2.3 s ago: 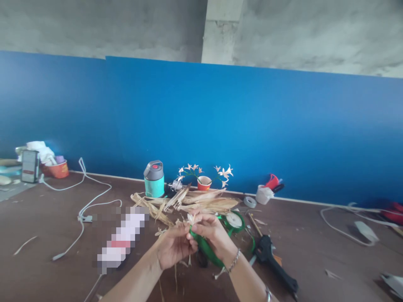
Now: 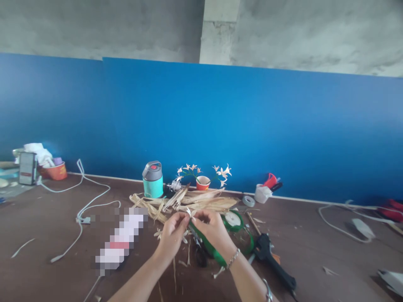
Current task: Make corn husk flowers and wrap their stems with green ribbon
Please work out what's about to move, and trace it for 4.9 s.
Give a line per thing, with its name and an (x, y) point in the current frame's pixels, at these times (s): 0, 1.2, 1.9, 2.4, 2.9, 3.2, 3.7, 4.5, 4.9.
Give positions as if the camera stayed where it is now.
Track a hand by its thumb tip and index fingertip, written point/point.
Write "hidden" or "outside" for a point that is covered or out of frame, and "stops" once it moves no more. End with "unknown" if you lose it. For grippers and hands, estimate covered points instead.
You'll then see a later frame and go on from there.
green satin ribbon: (209, 247) (208, 246) (199, 247) (199, 247) (208, 237) (202, 243) (201, 244) stops
left hand: (192, 216)/(191, 220) (187, 216)/(188, 215) (194, 220)/(193, 225) (194, 223)/(192, 226) (189, 218)/(187, 221) (188, 220)/(189, 219) (190, 218)/(191, 215) (187, 222)/(191, 216) (187, 222)/(192, 217)
right hand: (193, 220)/(194, 224) (195, 221)/(195, 221) (201, 222)/(194, 216) (201, 221)/(198, 218) (200, 208)/(197, 214) (189, 223)/(188, 227) (188, 220)/(191, 226) (191, 220)/(192, 226) (190, 225)/(191, 226)

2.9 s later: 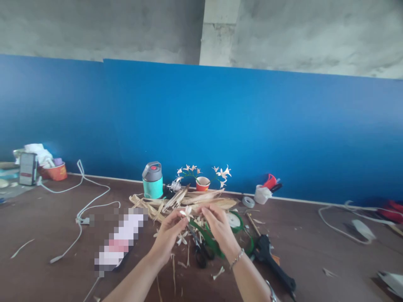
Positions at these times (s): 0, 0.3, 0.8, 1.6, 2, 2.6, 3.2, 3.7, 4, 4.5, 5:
small corn husk flower: (187, 213) (186, 215) (186, 215) (186, 216) (184, 217) (183, 214) (185, 216) (183, 214) (183, 214) (190, 211) (203, 206)
green satin ribbon: (208, 238) (201, 244) (201, 245) (198, 247) (199, 247) (194, 257) (193, 256) (194, 254) (193, 254) (196, 256) (201, 252)
left hand: (189, 219)/(186, 221) (187, 221)/(188, 220) (189, 219)/(190, 216) (187, 223)/(191, 217) (186, 223)/(191, 217) (189, 219)/(189, 218) (191, 221)/(190, 219) (188, 218)/(189, 218) (187, 218)/(186, 218) (194, 216)/(193, 215) (206, 210)/(204, 214)
right hand: (200, 209)/(197, 214) (189, 224)/(188, 228) (188, 221)/(190, 227) (190, 221)/(191, 227) (190, 226)/(191, 227) (193, 218)/(191, 219) (193, 221)/(194, 226) (193, 221)/(191, 223) (192, 220)/(190, 222) (197, 213)/(196, 221) (208, 212)/(207, 214)

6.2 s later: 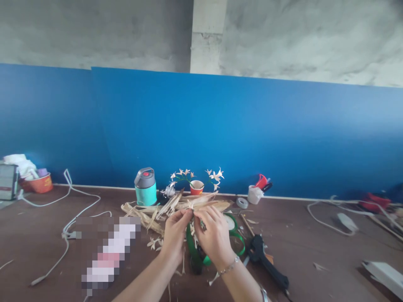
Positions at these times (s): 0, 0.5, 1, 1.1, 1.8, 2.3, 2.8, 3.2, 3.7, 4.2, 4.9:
right hand: (198, 216)/(193, 218) (199, 215)/(196, 221) (198, 217)/(190, 216) (198, 217)/(190, 215) (197, 215)/(195, 219) (198, 215)/(197, 222) (199, 216)/(198, 224) (201, 218)/(200, 224) (201, 217)/(199, 224) (203, 218)/(203, 225) (198, 219)/(192, 218)

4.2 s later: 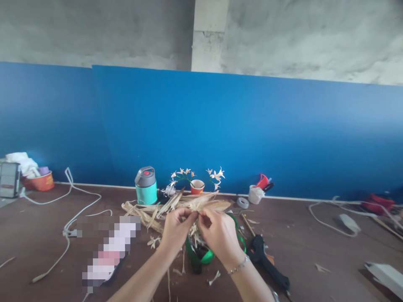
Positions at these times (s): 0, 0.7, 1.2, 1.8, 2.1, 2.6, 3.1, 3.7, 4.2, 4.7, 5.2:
small corn husk flower: (197, 211) (192, 207) (190, 210) (187, 204) (192, 206) (191, 205) (191, 203) (191, 204) (197, 210) stops
green satin ribbon: (195, 258) (194, 254) (194, 254) (193, 254) (194, 256) (193, 256) (199, 253) (195, 257) (194, 266) (194, 268) (193, 254)
left hand: (198, 213)/(199, 217) (196, 211)/(197, 215) (194, 213)/(195, 219) (193, 206)/(194, 212) (198, 208)/(201, 218) (196, 207)/(197, 218) (197, 208)/(198, 219) (196, 209)/(194, 214) (202, 218)/(202, 218) (201, 219)/(201, 222) (198, 221)/(198, 225)
right hand: (203, 217)/(203, 224) (198, 218)/(192, 218) (197, 219)/(193, 225) (198, 211)/(197, 220) (198, 215)/(199, 221) (199, 217)/(200, 221) (199, 214)/(201, 218) (198, 209)/(198, 216) (201, 214)/(201, 220) stops

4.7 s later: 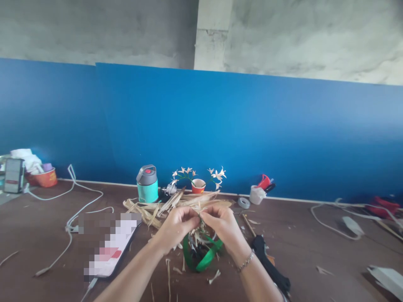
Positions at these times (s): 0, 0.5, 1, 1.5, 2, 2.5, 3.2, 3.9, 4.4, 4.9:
small corn husk flower: (198, 210) (199, 210) (199, 212) (199, 209) (204, 210) (202, 211) (201, 211) (199, 212) (201, 213) (216, 205)
green satin ribbon: (195, 266) (194, 252) (194, 261) (193, 260) (197, 265) (195, 270) (195, 268) (195, 271) (196, 269) (200, 231)
left hand: (202, 219)/(202, 221) (199, 220)/(199, 224) (203, 223)/(200, 225) (203, 217)/(195, 221) (204, 220)/(199, 224) (200, 222)/(200, 224) (205, 226)/(202, 226) (205, 224)/(203, 226) (202, 224)/(202, 227) (185, 222)/(185, 216)
right hand: (201, 214)/(203, 220) (200, 214)/(201, 221) (200, 217)/(200, 221) (200, 212)/(199, 217) (202, 215)/(203, 218) (200, 217)/(204, 221) (200, 217)/(202, 221) (198, 217)/(203, 221) (200, 217)/(202, 222) (215, 209)/(214, 214)

